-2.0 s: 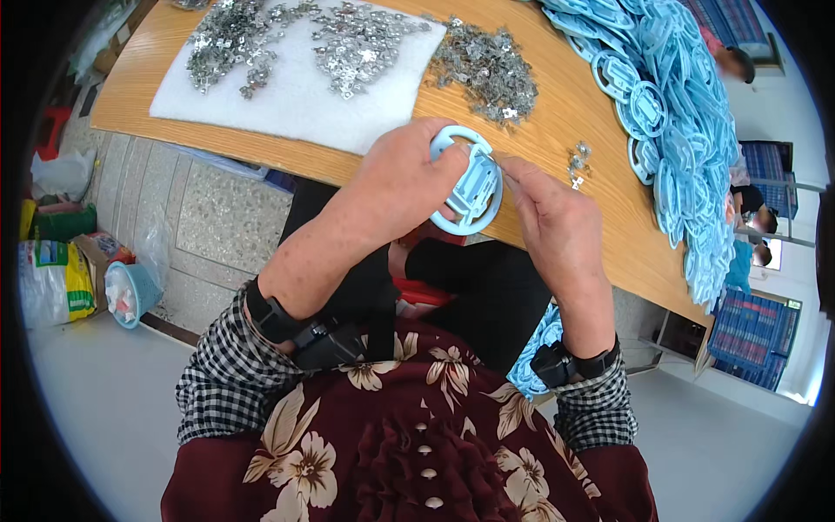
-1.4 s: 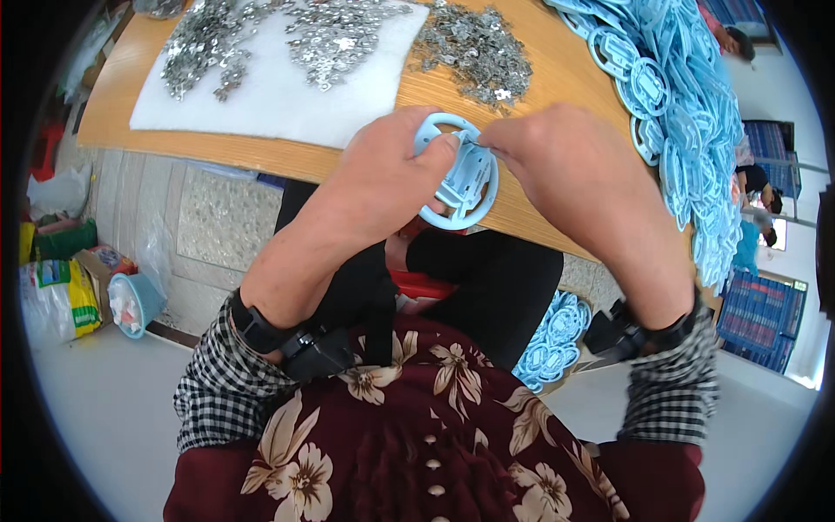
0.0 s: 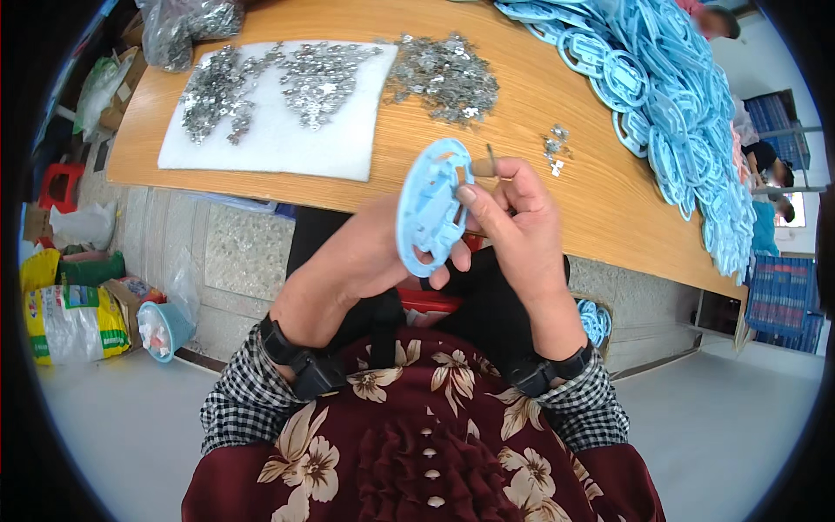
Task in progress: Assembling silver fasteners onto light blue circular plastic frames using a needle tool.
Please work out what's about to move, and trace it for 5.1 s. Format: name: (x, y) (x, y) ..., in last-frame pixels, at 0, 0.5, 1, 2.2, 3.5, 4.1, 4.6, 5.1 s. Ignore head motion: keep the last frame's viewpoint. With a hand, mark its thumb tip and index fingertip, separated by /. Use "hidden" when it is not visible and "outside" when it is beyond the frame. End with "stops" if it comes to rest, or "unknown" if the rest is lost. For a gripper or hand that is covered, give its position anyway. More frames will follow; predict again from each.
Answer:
light blue circular plastic frame: (434, 207) (438, 255) (423, 260) (416, 241) (438, 218) (455, 246) (426, 232) (429, 233)
metal needle tool: (493, 162) (483, 125) (403, 99) (479, 130) (509, 172) (535, 191) (494, 187) (515, 201)
left hand: (447, 197)/(475, 200) (414, 228)/(447, 206) (403, 221)/(434, 205) (431, 176)/(429, 190) (421, 157)/(434, 165) (437, 213)/(453, 186) (435, 196)/(461, 217) (431, 204)/(477, 236)
right hand: (460, 193)/(471, 172) (477, 136)/(475, 122) (415, 113)/(410, 96) (460, 165)/(460, 166) (481, 191)/(476, 175) (494, 203)/(472, 203) (451, 216)/(457, 194) (481, 228)/(475, 224)

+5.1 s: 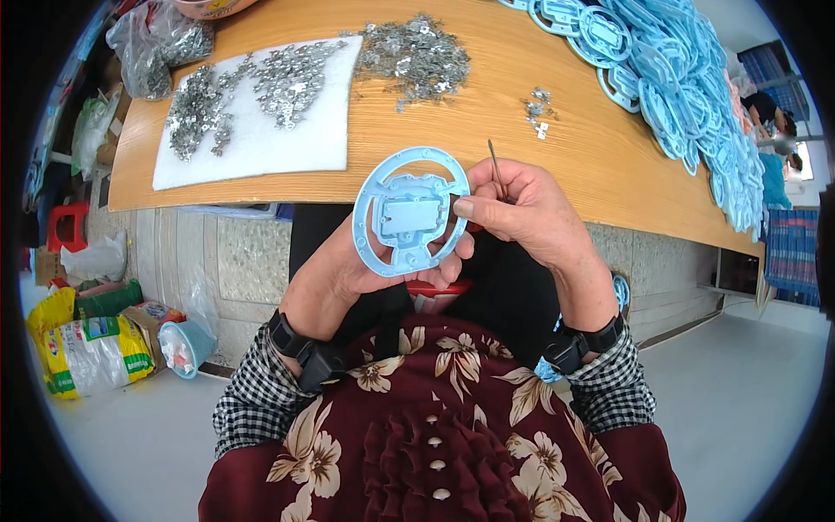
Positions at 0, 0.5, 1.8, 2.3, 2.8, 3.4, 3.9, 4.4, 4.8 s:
light blue circular plastic frame: (411, 211) (529, 238) hidden hidden hidden hidden hidden hidden hidden
light blue circular plastic frame: hidden outside outside outside outside (535, 219) (495, 202) (501, 215) (496, 238)
metal needle tool: (496, 167) (591, 222) (643, 165) (623, 154) (624, 147) (580, 199) (555, 132) (583, 125) (579, 150)
small silver fastener: hidden hidden hidden hidden hidden (549, 130) (538, 133) (541, 141) (535, 164)
left hand: (408, 182)/(462, 209) (487, 218)/(510, 239) (414, 28)/(402, 30) outside (447, 3)/(445, 1) (513, 192)/(523, 180) (484, 170)/(498, 169) (513, 145)/(516, 172) (513, 163)/(520, 182)
right hand: (461, 200)/(459, 197) (568, 242)/(560, 247) (627, 157)/(607, 162) (608, 146)/(588, 154) (603, 146)/(590, 143) (558, 206)/(546, 199) (545, 140)/(549, 132) (550, 139)/(545, 148) (544, 161)/(538, 153)

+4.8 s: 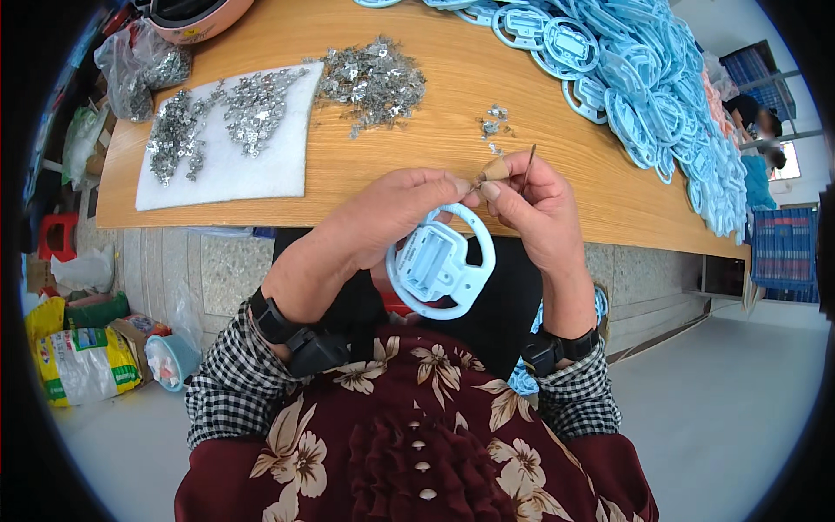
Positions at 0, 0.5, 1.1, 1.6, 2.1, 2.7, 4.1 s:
light blue circular plastic frame: (438, 260) (411, 248) (418, 200) (406, 204) (403, 205) (397, 204) (397, 199)
metal needle tool: (528, 167) (493, 168) (500, 190) (506, 162) (454, 176) (429, 179) (458, 161)
small silver fastener: (476, 185) (461, 201) (455, 215) (460, 174) hidden hidden hidden
left hand: (461, 184)/(470, 202) (448, 188)/(439, 197) (412, 141)/(426, 156) (407, 155)/(409, 158) (406, 154)/(406, 162) (412, 165)/(409, 164) (396, 146)/(415, 152)
right hand: (491, 181)/(487, 173) (479, 189)/(477, 197) (476, 210)/(464, 219) (477, 182)/(476, 175) (439, 182)/(446, 173) (432, 189)/(438, 181) (457, 178)/(453, 173)

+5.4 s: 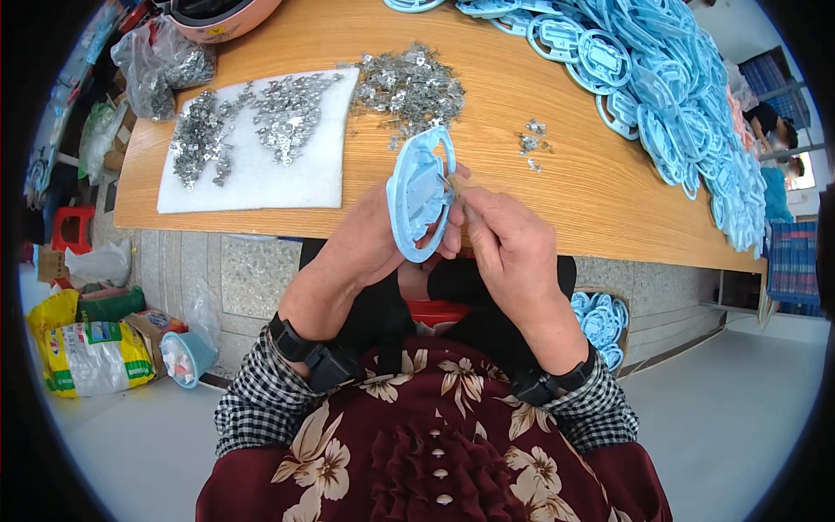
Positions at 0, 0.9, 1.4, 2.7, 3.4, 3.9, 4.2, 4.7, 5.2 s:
light blue circular plastic frame: (423, 193) (424, 193) (461, 232) (415, 250) (413, 246) (416, 245) (425, 226) stops
metal needle tool: (455, 192) (441, 208) (509, 216) (458, 181) (488, 165) (479, 154) (483, 162) (445, 198) (472, 182)
small silver fastener: hidden hidden hidden (439, 179) (451, 181) (459, 187) (466, 192) hidden hidden
left hand: (431, 179)/(464, 178) (451, 190)/(460, 157) (440, 204)/(453, 162) (429, 182)/(438, 193) (440, 187)/(438, 192) (443, 189)/(439, 195) (420, 164)/(429, 175) (423, 168)/(428, 180) (423, 173)/(436, 179)
right hand: (471, 215)/(457, 183) (453, 241)/(447, 203) (499, 254)/(486, 243) (461, 190)/(463, 177) (473, 190)/(484, 189) (472, 177)/(477, 200) (478, 193)/(481, 193) (453, 210)/(460, 204) (465, 197)/(463, 207)

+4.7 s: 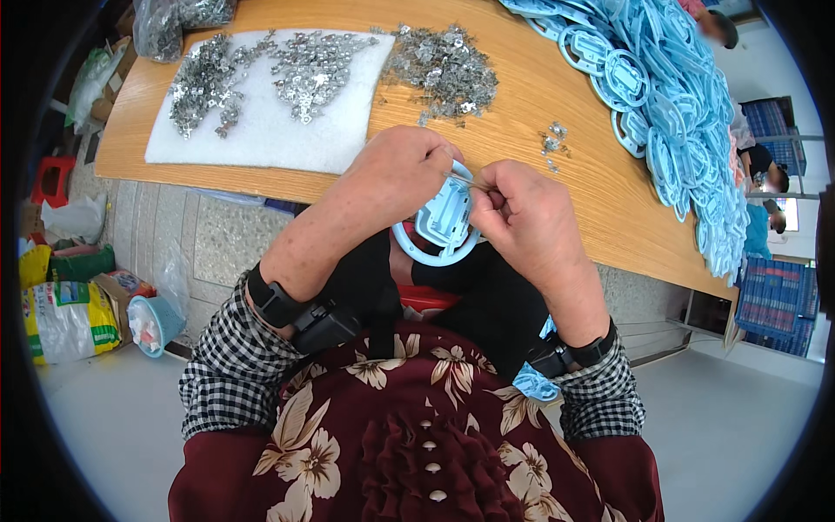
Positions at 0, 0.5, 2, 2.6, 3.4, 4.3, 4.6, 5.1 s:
light blue circular plastic frame: (440, 214) (444, 215) (449, 246) (382, 248) (363, 230) (412, 196) stops
metal needle tool: (471, 184) (499, 172) (531, 159) (351, 95) (390, 109) (455, 144) (420, 174) (442, 177)
small silver fastener: hidden hidden hidden hidden (353, 144) (425, 163) hidden hidden
left hand: (448, 150)/(447, 163) (452, 155)/(458, 163) (435, 199)/(460, 190) (355, 211)/(384, 188) (348, 159)/(362, 161) (399, 142)/(411, 143) stops
right hand: (477, 197)/(485, 193) (492, 186)/(484, 196) (497, 190)/(484, 176) (352, 109)/(353, 95) (356, 141)/(363, 145) (435, 170)/(437, 166) (433, 182)/(431, 166) (450, 188)/(444, 167)

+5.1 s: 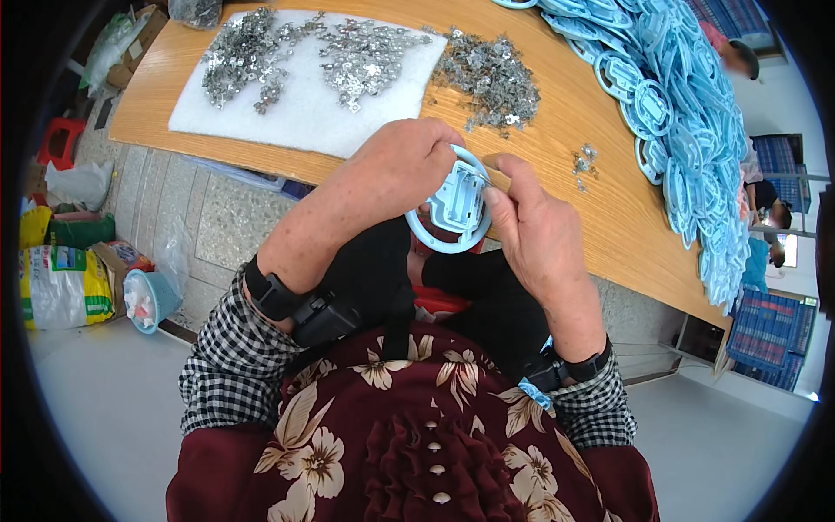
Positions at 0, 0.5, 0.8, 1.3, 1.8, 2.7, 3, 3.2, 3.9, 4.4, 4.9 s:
light blue circular plastic frame: (451, 200) (452, 201) (453, 201) (438, 203) (454, 179) (512, 224) (466, 189) (467, 188) (457, 203) (511, 248) (544, 372)
metal needle tool: (484, 184) (472, 173) (474, 172) (507, 170) (541, 169) (566, 194) (530, 191) (505, 198) (548, 220) (573, 233) hidden
left hand: (447, 143)/(451, 148) (445, 146)/(450, 150) (446, 147)/(451, 153) (437, 148)/(443, 148) (433, 127)/(452, 125) (486, 191)/(503, 161) (492, 173)/(514, 164) (485, 172)/(514, 165) (472, 174)/(504, 177) (513, 250)/(524, 215) (514, 258)/(522, 255)
right hand: (491, 196)/(487, 175) (504, 205)/(492, 178) (507, 203)/(493, 175) (484, 213)/(484, 197) (526, 176)/(523, 170) (571, 201)/(541, 205) (538, 209)/(532, 205) (516, 217)/(519, 218) (515, 225)/(513, 228) (567, 253)/(549, 258) (559, 374)/(557, 381)

